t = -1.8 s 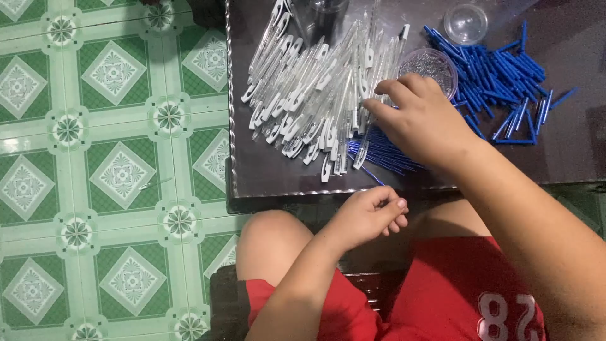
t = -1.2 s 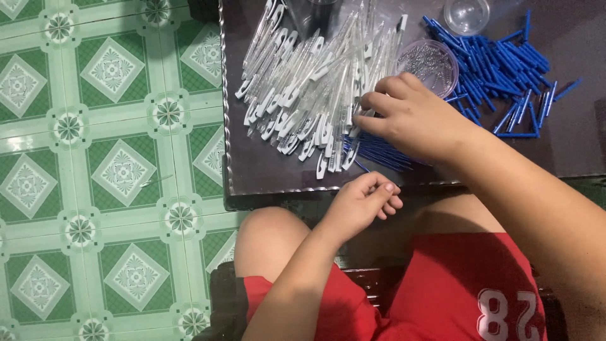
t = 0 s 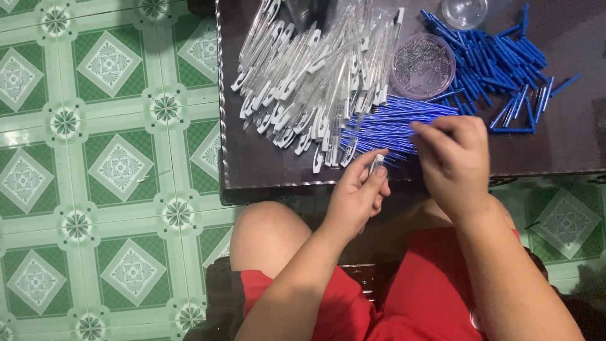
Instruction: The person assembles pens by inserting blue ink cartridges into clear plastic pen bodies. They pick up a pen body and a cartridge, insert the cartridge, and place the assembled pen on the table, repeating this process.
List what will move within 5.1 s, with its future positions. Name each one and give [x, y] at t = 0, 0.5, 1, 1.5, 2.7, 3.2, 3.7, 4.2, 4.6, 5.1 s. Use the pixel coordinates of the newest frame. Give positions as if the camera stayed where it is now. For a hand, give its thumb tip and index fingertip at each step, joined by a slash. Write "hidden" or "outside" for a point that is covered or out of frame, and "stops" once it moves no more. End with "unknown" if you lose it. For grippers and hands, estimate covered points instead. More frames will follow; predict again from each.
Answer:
clear pen body with white clip: [373, 172] [382, 178] [391, 181] [390, 183] [381, 174] [382, 174] [386, 170] [382, 171] [388, 175] [388, 178]
thin blue ink cartridge: hidden [439, 142] hidden hidden [433, 51] [439, 45] [439, 93] [440, 154] [451, 155] [448, 158]
left hand: [380, 169]/[384, 151] [393, 179]/[400, 162] [395, 179]/[403, 175] [396, 182]/[403, 180] [387, 173]/[395, 170] [387, 173]/[397, 171] [384, 170]/[394, 169] [378, 170]/[383, 171] [384, 175]/[389, 177] [385, 177]/[389, 177]
right hand: [415, 131]/[410, 125] [448, 134]/[447, 127] [416, 85]/[411, 70] [426, 85]/[428, 82] [421, 76]/[424, 71] [422, 62]/[459, 71] [399, 171]/[395, 171] [485, 137]/[449, 149] [480, 141]/[444, 154] [468, 145]/[435, 159]

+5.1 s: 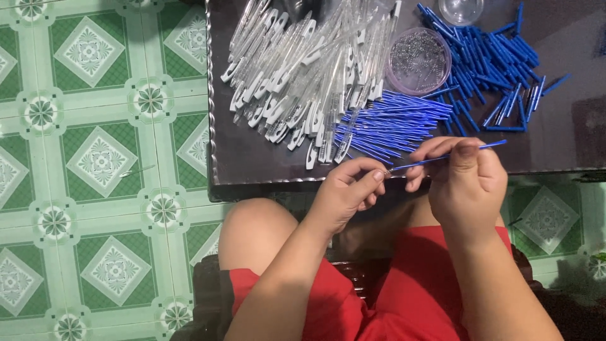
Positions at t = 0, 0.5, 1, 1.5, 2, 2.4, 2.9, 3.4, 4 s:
clear pen body with white clip: [384, 175] [385, 181] [388, 180] [391, 191] [395, 194] [396, 201] [377, 187] [370, 191] [372, 192]
thin blue ink cartridge: [447, 156] [400, 165] [400, 168] [401, 183] [406, 187] hidden hidden hidden hidden
short blue pen plunger: [503, 128] [503, 128] [464, 151] [420, 177] [425, 179] [417, 195] hidden hidden hidden
left hand: [381, 174]/[385, 175] [385, 179]/[390, 174] [389, 181]/[395, 184] [392, 191]/[398, 194] [396, 195]/[400, 197] [398, 202]/[402, 185] [384, 190]/[378, 187] [388, 197]/[383, 187] [381, 197]/[386, 185]
right hand: [468, 143]/[433, 157] [396, 173]/[373, 163] [486, 132]/[484, 130] [429, 181]/[415, 171] [436, 185]/[419, 174] [421, 196]/[404, 184] [402, 188]/[383, 181] [389, 179]/[373, 163] [391, 183]/[389, 168]

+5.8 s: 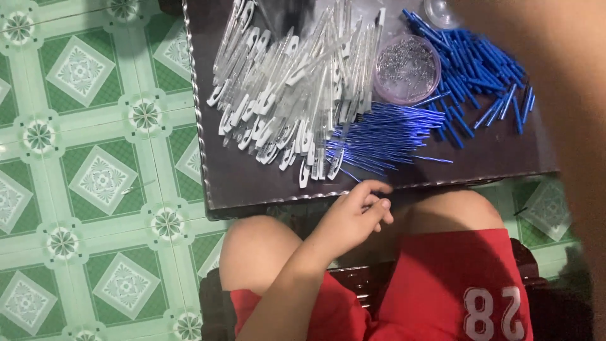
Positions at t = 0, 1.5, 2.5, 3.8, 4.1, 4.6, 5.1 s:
clear pen body with white clip: [340, 149] [391, 201] [379, 207] [352, 201] [358, 200] stops
thin blue ink cartridge: hidden hidden hidden [351, 191] [360, 189] [347, 205] [349, 205]
left hand: [384, 203]/[389, 191] [384, 209]/[398, 203] [384, 213]/[389, 205] [376, 203]/[380, 178] [373, 200]/[387, 176] [374, 199]/[373, 163] [373, 199]/[372, 161]

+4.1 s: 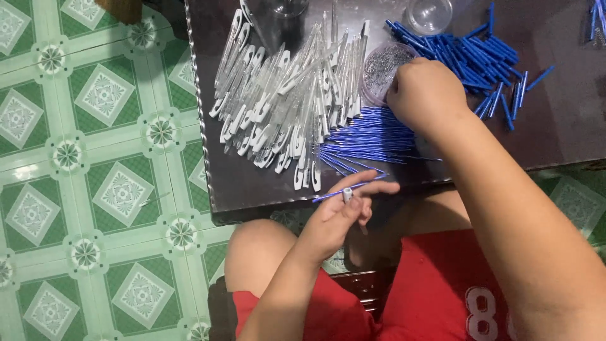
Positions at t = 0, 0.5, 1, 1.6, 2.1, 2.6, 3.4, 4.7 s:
clear pen body with white clip: [347, 198] [350, 199] [351, 198] [361, 206] [369, 213] [348, 201] [366, 199] [365, 194]
thin blue ink cartridge: [349, 188] [339, 203] [340, 204] [344, 224] [398, 195] [362, 178] [401, 175] hidden
left hand: [360, 197]/[376, 175] [363, 196]/[363, 163] [363, 197]/[361, 161] [380, 221]/[387, 184] [374, 219]/[387, 204] [351, 203]/[369, 193] [365, 203]/[377, 199] [359, 193]/[378, 190]
right hand: [399, 89]/[409, 97] [354, 190]/[348, 184] [353, 189]/[347, 186] [353, 226]/[337, 214] [405, 191]/[401, 182] [378, 204]/[366, 185] [402, 181]/[402, 161] [447, 112]/[452, 112]

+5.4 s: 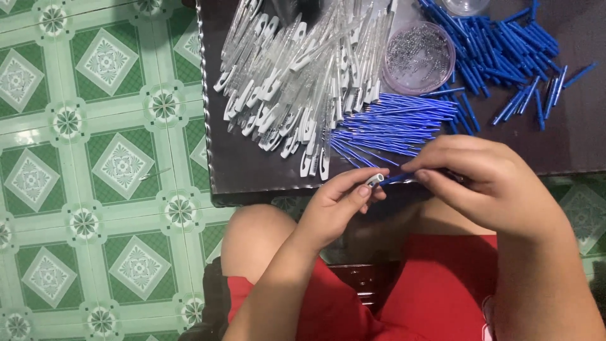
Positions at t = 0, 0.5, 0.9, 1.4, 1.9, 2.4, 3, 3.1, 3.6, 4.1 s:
short blue pen plunger: [400, 178] [390, 185] [386, 176] hidden hidden hidden [393, 174] [390, 176] [394, 170] [397, 164]
left hand: [370, 188]/[386, 173] [377, 196]/[389, 181] [370, 187]/[378, 173] [362, 188]/[371, 177] [364, 186]/[370, 176] [363, 194]/[375, 168] [361, 197]/[381, 173] [358, 199]/[381, 174] [355, 202]/[379, 176] [367, 196]/[385, 166]
right hand: [421, 174]/[406, 171] [400, 184]/[381, 182] [400, 175]/[387, 173] [383, 176]/[371, 173] [383, 172]/[361, 168] [385, 168]/[377, 156] [398, 177]/[392, 176] [395, 180]/[392, 180] [395, 178]/[400, 194] [399, 159]/[405, 154]

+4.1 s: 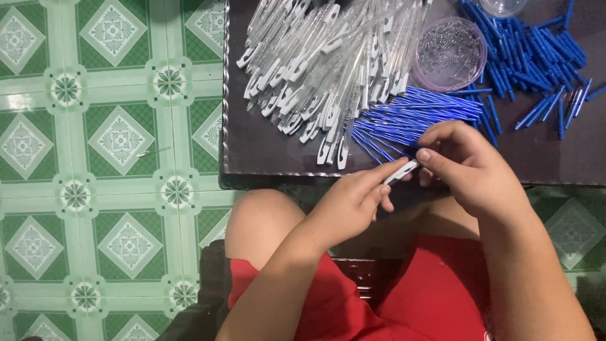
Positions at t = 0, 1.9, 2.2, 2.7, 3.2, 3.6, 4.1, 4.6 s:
clear pen body with white clip: hidden hidden hidden hidden hidden [332, 120] [369, 206] [372, 198]
left hand: [384, 191]/[405, 162] [399, 197]/[415, 186] [404, 199]/[416, 193] [358, 172]/[358, 172] [335, 126]/[327, 114] [328, 145]/[317, 130] [376, 169]/[389, 157] [377, 167]/[391, 149]
right hand: [420, 156]/[426, 152] [561, 35]/[558, 36] [508, 85]/[521, 63] [504, 77]/[514, 59] [422, 138]/[418, 129] [441, 114]/[441, 103] [426, 84]/[433, 63] [434, 65]/[450, 71]

